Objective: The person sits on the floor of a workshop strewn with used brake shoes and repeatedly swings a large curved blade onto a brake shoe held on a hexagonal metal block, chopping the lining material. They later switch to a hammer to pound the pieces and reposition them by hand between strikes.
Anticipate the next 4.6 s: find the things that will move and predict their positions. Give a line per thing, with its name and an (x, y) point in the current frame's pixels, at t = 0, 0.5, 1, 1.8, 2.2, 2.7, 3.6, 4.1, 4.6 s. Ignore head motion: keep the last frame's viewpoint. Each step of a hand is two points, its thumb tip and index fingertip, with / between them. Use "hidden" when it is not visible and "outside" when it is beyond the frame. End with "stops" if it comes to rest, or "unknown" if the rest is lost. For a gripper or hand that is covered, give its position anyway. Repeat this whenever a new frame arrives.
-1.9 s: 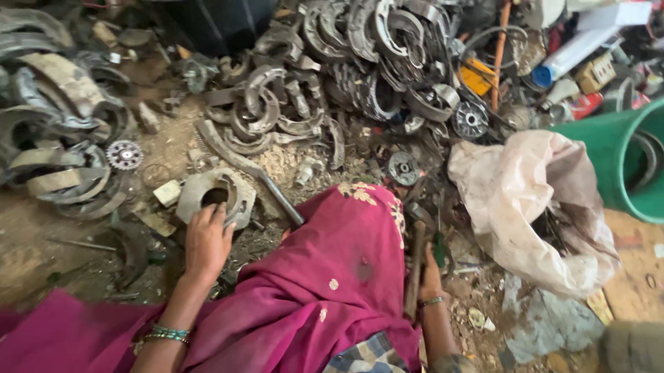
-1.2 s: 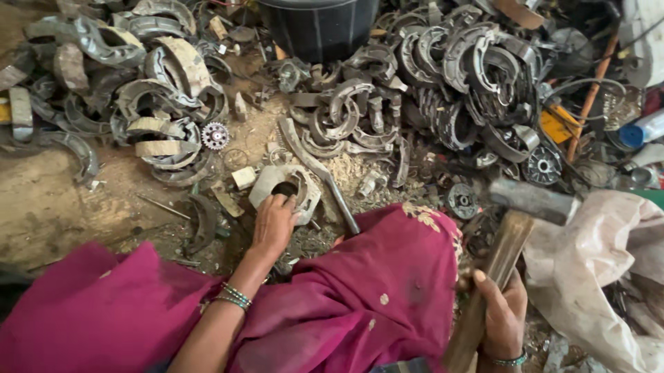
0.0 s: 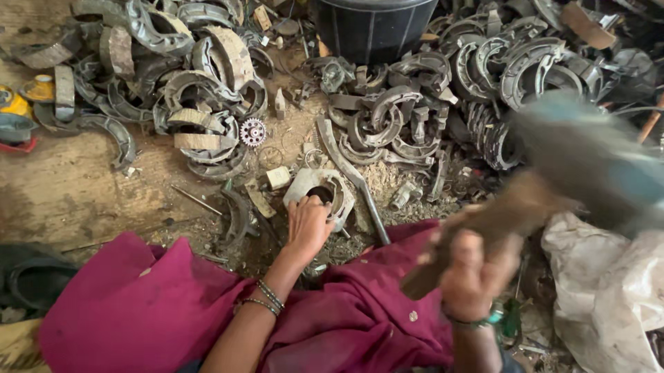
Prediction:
wooden-handled hammer: (524, 202) (459, 204) (378, 219) (396, 220) (550, 192) (466, 203) (589, 218) (401, 221) (419, 219)
left hand: (332, 222)/(328, 210) (329, 221)/(323, 213) (324, 210)/(321, 205) (325, 210)/(322, 207) (332, 220)/(328, 208) (333, 217)/(328, 206) (333, 220)/(330, 204) (326, 212)/(325, 198) (333, 219)/(332, 205)
right hand: (455, 237)/(452, 224) (438, 238)/(434, 222) (371, 220)/(371, 215) (390, 220)/(390, 229) (474, 233)/(469, 217) (450, 235)/(444, 224) (532, 246)/(514, 218) (397, 224)/(393, 225) (405, 242)/(401, 245)

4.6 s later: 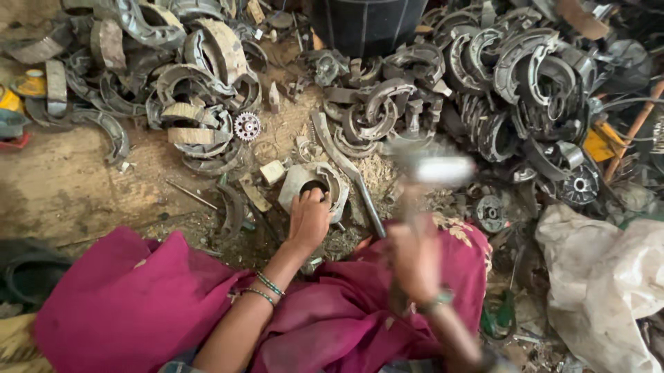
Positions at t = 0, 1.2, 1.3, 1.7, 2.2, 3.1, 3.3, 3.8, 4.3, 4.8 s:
wooden-handled hammer: (415, 212) (461, 190) (564, 194) (378, 223) (578, 222) (401, 218) (376, 222) (463, 212) (514, 199) (378, 227)
left hand: (330, 213)/(328, 199) (329, 201)/(326, 194) (331, 204)/(329, 192) (328, 204)/(328, 197) (331, 204)/(331, 194) (333, 208)/(331, 197) (333, 195)/(328, 193) (331, 206)/(330, 196) stops
right hand: (401, 235)/(397, 238) (441, 221)/(435, 212) (504, 239)/(492, 210) (372, 229)/(374, 231) (491, 249)/(479, 230) (398, 237)/(397, 233) (375, 232)/(373, 232) (419, 235)/(412, 224) (471, 234)/(461, 219) (373, 235)/(375, 238)

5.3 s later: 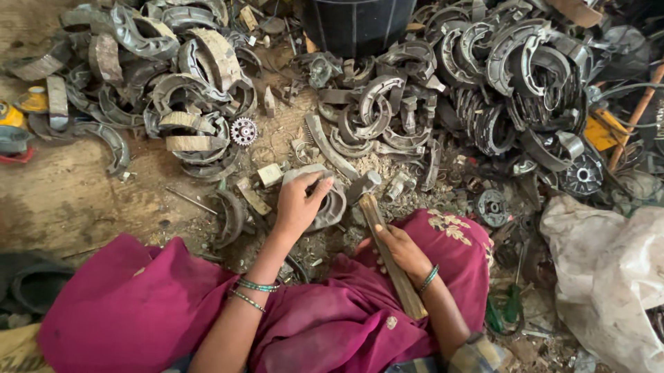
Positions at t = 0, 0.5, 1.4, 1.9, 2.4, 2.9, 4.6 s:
wooden-handled hammer: (381, 233) (380, 234) (434, 195) (545, 182) (392, 199) (421, 185) (377, 227)
curved metal brake shoe: (333, 201) (335, 189) (337, 188) (335, 187) stops
left hand: (331, 182)/(324, 174) (339, 216)/(327, 191) (331, 217)/(327, 207) (329, 213)/(325, 201) (328, 213)/(326, 201) (323, 212)/(324, 208) (326, 215)/(327, 204)
right hand: (380, 226)/(369, 235) (377, 228)/(369, 237) (403, 217)/(401, 215) (486, 225)/(482, 202) (389, 200)/(389, 204) (399, 215)/(398, 216) (378, 232)/(385, 232)

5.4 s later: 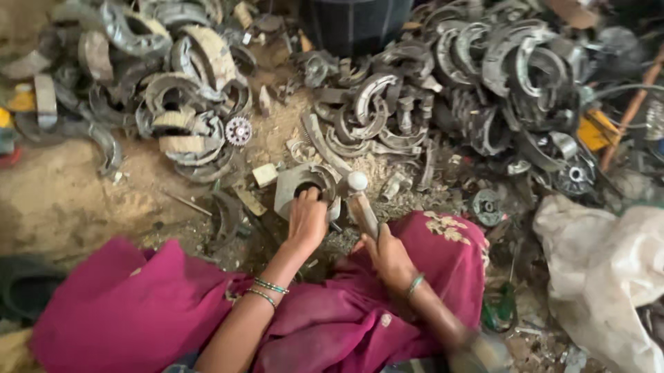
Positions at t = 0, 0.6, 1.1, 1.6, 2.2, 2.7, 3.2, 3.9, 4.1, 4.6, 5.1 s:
wooden-handled hammer: (369, 226) (566, 210) (411, 211) (367, 220) (583, 234) (376, 218) (402, 197) (549, 175) (367, 216) (456, 210) (493, 281)
curved metal brake shoe: (328, 180) (329, 182) (325, 178) (326, 177) (328, 179) (325, 177) (327, 181) (327, 182) (316, 179) (315, 180) (296, 178)
left hand: (322, 216)/(324, 204) (328, 212)/(327, 201) (326, 208)/(325, 188) (329, 207)/(328, 197) (329, 209)/(325, 196) (324, 205)/(323, 197) (324, 207)/(322, 202) (327, 216)/(325, 204) (322, 208)/(319, 198) (322, 210)/(313, 186) (300, 183)/(293, 172)
right hand: (374, 235)/(380, 238) (473, 232)/(465, 214) (409, 219)/(407, 218) (383, 232)/(387, 237) (574, 250)/(553, 213) (380, 232)/(385, 232) (393, 216)/(388, 228) (439, 205)/(430, 203) (370, 230)/(378, 230) (461, 204)/(439, 205) (480, 273)/(479, 278)

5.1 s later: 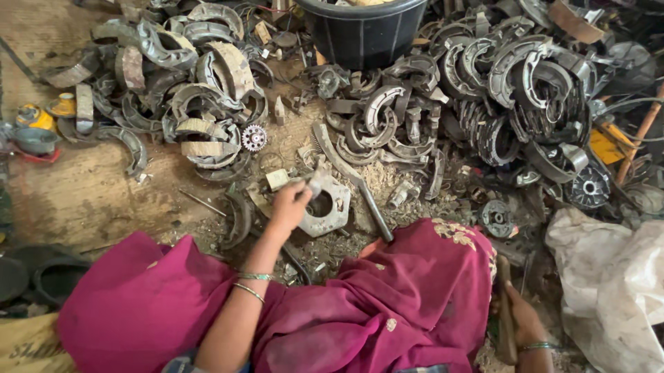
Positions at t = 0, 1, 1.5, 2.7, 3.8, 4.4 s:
large curved blade: (354, 177) (349, 171) (351, 165) (363, 155) (341, 184) (346, 189)
right hand: (492, 288)/(491, 293) (374, 219)/(385, 210) (364, 213)/(375, 202) (375, 222)/(381, 218) (368, 223)/(373, 223) (363, 230)/(379, 214)

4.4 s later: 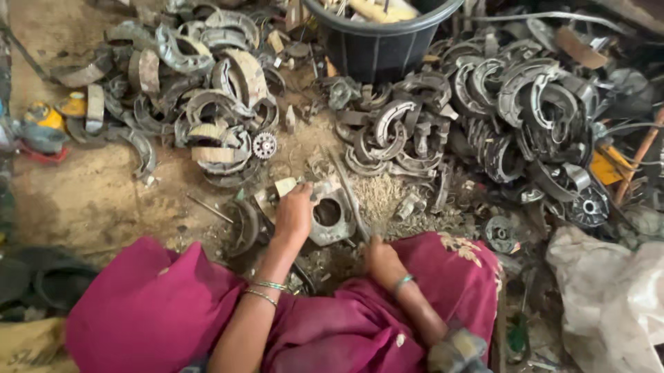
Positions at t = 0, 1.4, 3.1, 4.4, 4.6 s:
large curved blade: (352, 199) (373, 158) (349, 187) (360, 192) (419, 140)
right hand: (364, 239)/(381, 224) (376, 225)/(383, 225) (359, 230)/(369, 220) (365, 240)/(377, 238) (404, 225)/(405, 228)

